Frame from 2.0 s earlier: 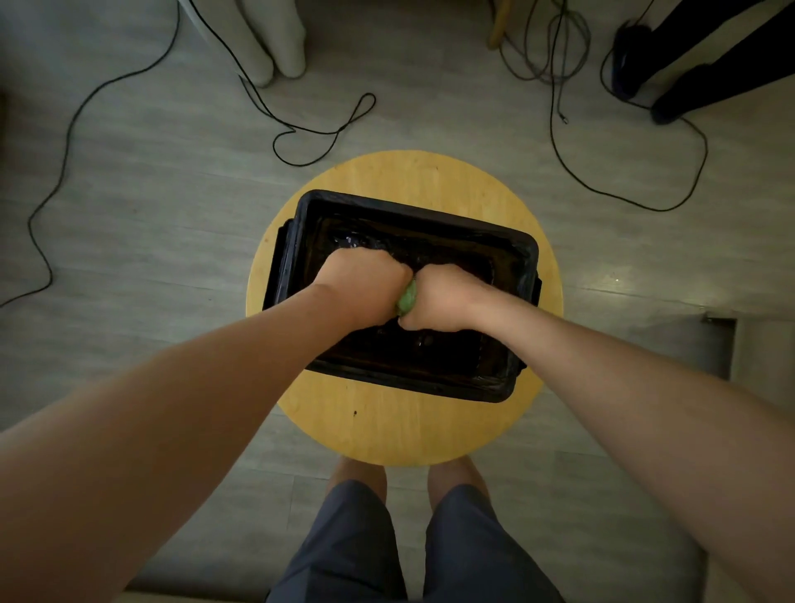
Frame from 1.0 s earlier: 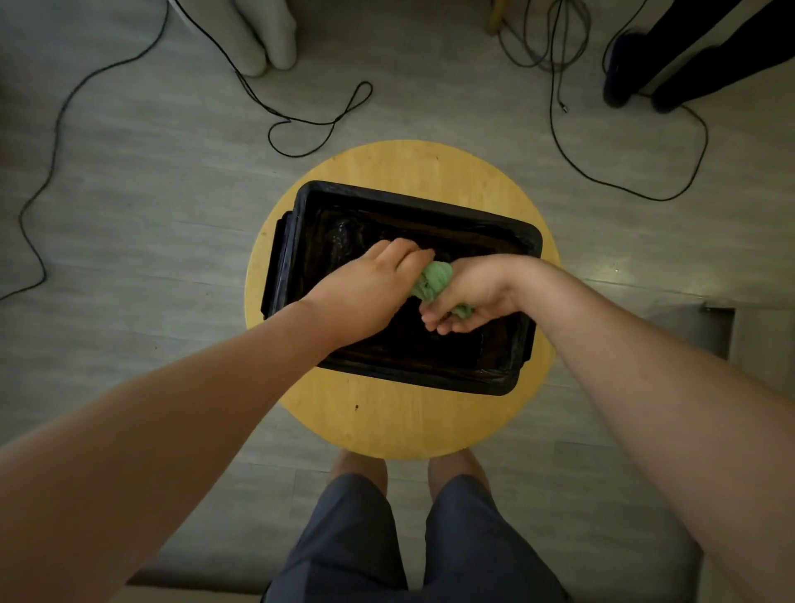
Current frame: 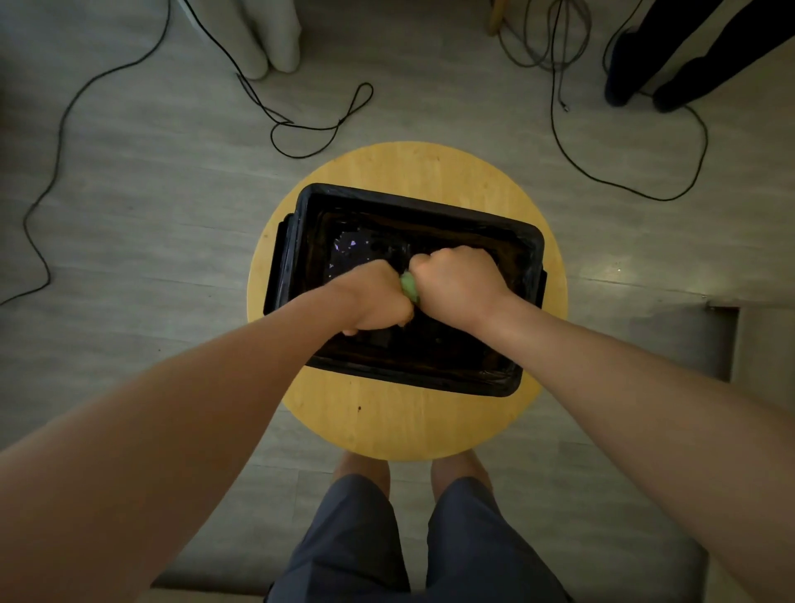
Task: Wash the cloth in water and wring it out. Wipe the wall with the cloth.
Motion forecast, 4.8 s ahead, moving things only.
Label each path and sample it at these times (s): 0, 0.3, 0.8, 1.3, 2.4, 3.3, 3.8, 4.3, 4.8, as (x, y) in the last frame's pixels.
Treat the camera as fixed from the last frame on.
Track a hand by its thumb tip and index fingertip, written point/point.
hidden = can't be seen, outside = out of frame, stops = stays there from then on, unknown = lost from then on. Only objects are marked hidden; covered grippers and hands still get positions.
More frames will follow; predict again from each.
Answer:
green cloth: (409, 287) (409, 286) (412, 299) (424, 296) (416, 281) (427, 298) outside outside outside
left hand: (398, 317)/(389, 318) (411, 334)/(398, 313) (398, 318)/(391, 275) (383, 305)/(414, 260) (420, 329)/(400, 302) (401, 313)/(402, 275) outside outside outside
right hand: (426, 280)/(430, 277) (424, 277)/(430, 275) (414, 325)/(423, 319) (408, 330)/(419, 330) (434, 275)/(445, 271) (431, 318)/(434, 284) outside outside outside

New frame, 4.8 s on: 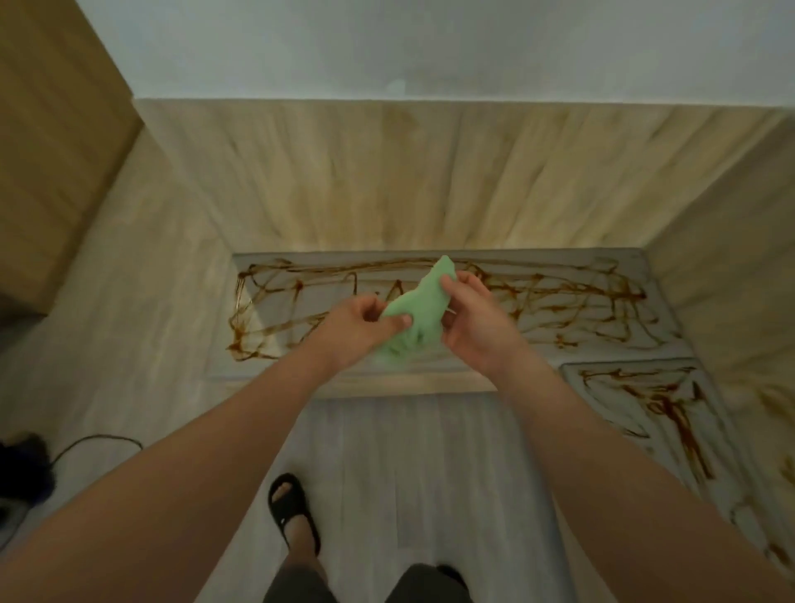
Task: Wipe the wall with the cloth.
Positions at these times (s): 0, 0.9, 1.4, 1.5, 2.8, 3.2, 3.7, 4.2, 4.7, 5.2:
green cloth: (419, 311) (262, 137) (239, 116) (247, 123) (151, 68) (204, 163) (222, 131) (212, 134) (201, 121) (181, 126)
left hand: (410, 317)/(388, 326) (240, 105)/(247, 100) (215, 74)/(241, 97) (220, 94)/(227, 85) (117, 32)/(124, 29) (178, 139)/(177, 132) (161, 134)/(162, 145) (161, 146)/(168, 160) (156, 147)/(170, 143) (159, 146)/(173, 145)
right hand: (440, 284)/(445, 287) (300, 118)/(302, 115) (255, 85)/(266, 60) (269, 82)/(274, 60) (202, 37)/(170, 41) (227, 151)/(198, 148) (208, 122)/(234, 120) (203, 124)/(217, 121) (190, 134)/(188, 110) (171, 141)/(165, 112)

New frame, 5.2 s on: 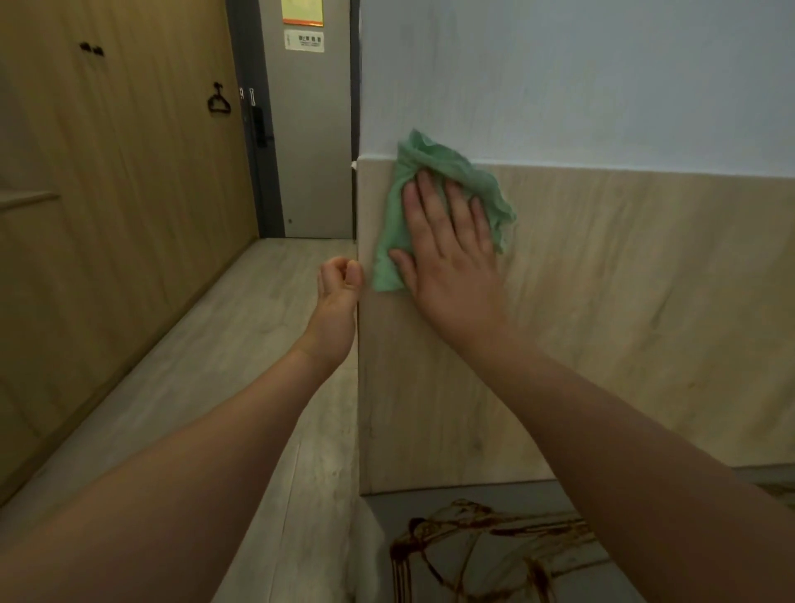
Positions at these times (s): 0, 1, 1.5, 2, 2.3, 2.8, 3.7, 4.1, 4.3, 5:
green cloth: (440, 209) (434, 378) (399, 441) (388, 466) (463, 457) (442, 425) (473, 348) (507, 301) (571, 266) (662, 210)
left hand: (354, 259)/(359, 268) (363, 337)/(360, 358) (378, 376)/(358, 410) (374, 378)/(360, 404) (369, 380)/(361, 395) (415, 355)/(396, 380) (453, 258)/(472, 167) (460, 259)/(484, 151) (478, 249)/(483, 161) (537, 222)/(537, 181)
right hand: (399, 242)/(419, 181) (426, 379)/(428, 353) (404, 431)/(422, 421) (413, 443)/(399, 438) (474, 432)/(458, 431) (451, 430)/(467, 429) (427, 372)/(476, 329) (459, 325)/(515, 277) (508, 278)/(576, 247) (591, 213)/(678, 173)

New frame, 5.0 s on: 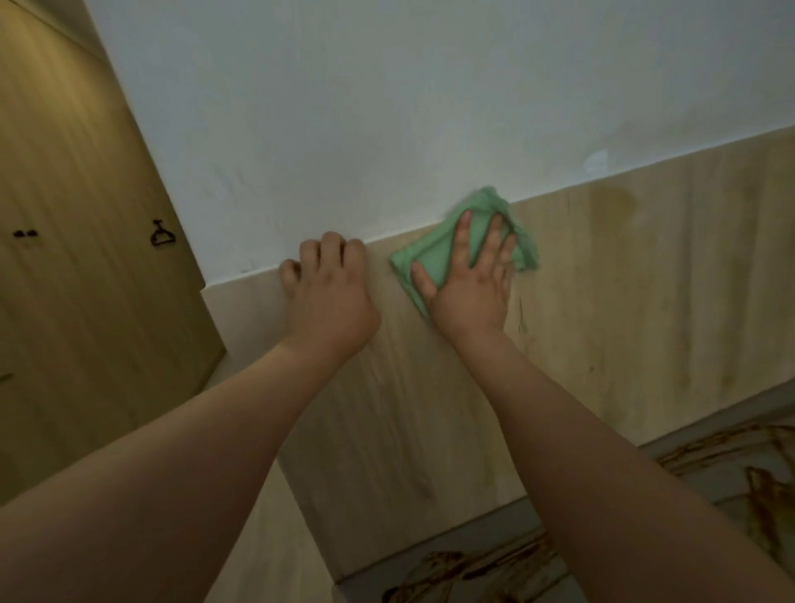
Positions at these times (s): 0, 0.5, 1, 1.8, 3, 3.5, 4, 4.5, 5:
green cloth: (465, 249) (487, 271) (489, 344) (482, 400) (489, 272) (594, 246) (549, 289) (517, 363) (549, 403)
left hand: (355, 294)/(352, 261) (400, 296)/(387, 235) (426, 301)/(399, 229) (422, 294)/(398, 235) (422, 284)/(396, 235) (493, 258)/(486, 200) stops
right hand: (412, 267)/(466, 217) (444, 275)/(498, 243) (461, 326)/(512, 325) (452, 390)/(500, 377) (444, 266)/(499, 245) (561, 238)/(609, 217) (511, 293)/(551, 268) (484, 359)/(522, 341) (537, 383)/(575, 390)

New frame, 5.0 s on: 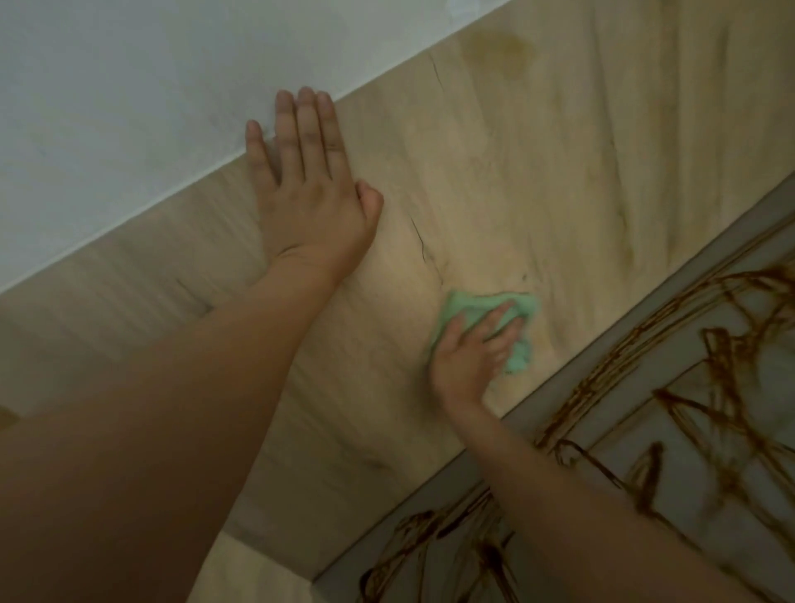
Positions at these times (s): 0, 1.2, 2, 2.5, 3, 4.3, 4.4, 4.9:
green cloth: (484, 331) (434, 271) (467, 358) (463, 350) (476, 346) (514, 180) (446, 237) (466, 262)
left hand: (356, 176)/(312, 93) (355, 177)/(312, 98) (431, 287)/(419, 274) (458, 302)/(458, 300) (470, 259)/(472, 274) (364, 192)/(378, 127) (352, 183)/(356, 123) (362, 185)/(353, 123)
right hand: (464, 312)/(511, 306) (400, 286)/(430, 240) (503, 283)/(434, 323) (572, 317)/(556, 319) (518, 292)/(458, 298) (471, 191)/(531, 166) (406, 271)/(448, 222) (426, 287)/(478, 244)

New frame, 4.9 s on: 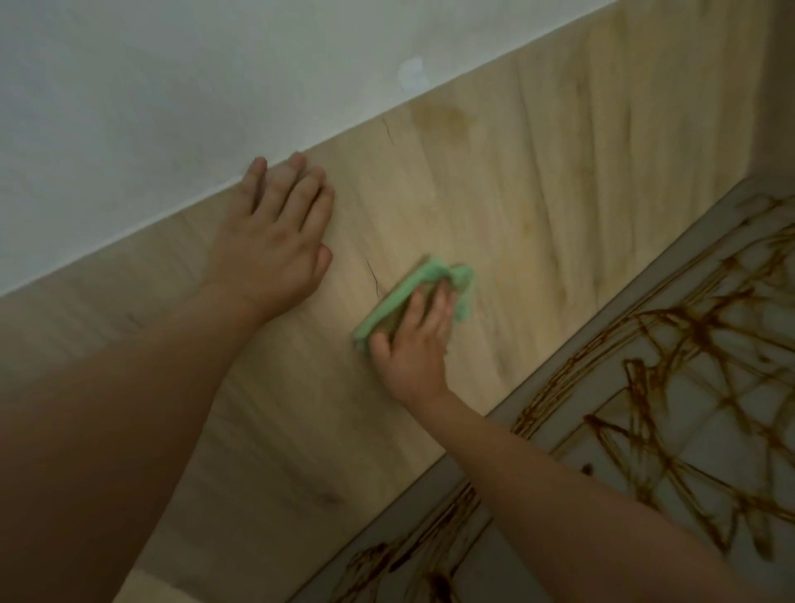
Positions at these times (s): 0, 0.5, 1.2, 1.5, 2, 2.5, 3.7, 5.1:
green cloth: (416, 302) (407, 156) (483, 156) (506, 232) (551, 325) (523, 341) (403, 245) (454, 275)
left hand: (321, 232)/(314, 178) (373, 147)/(355, 122) (370, 166)/(350, 126) (380, 171)/(366, 112) (379, 173)/(368, 109) (382, 175)/(372, 111) (377, 170)/(364, 109) (385, 171)/(363, 122)
right hand: (379, 325)/(427, 285) (361, 214)/(374, 141) (454, 165)/(491, 133) (484, 211)/(523, 211) (554, 304)/(565, 321) (524, 317)/(540, 335) (366, 273)/(396, 220) (483, 242)/(445, 254)

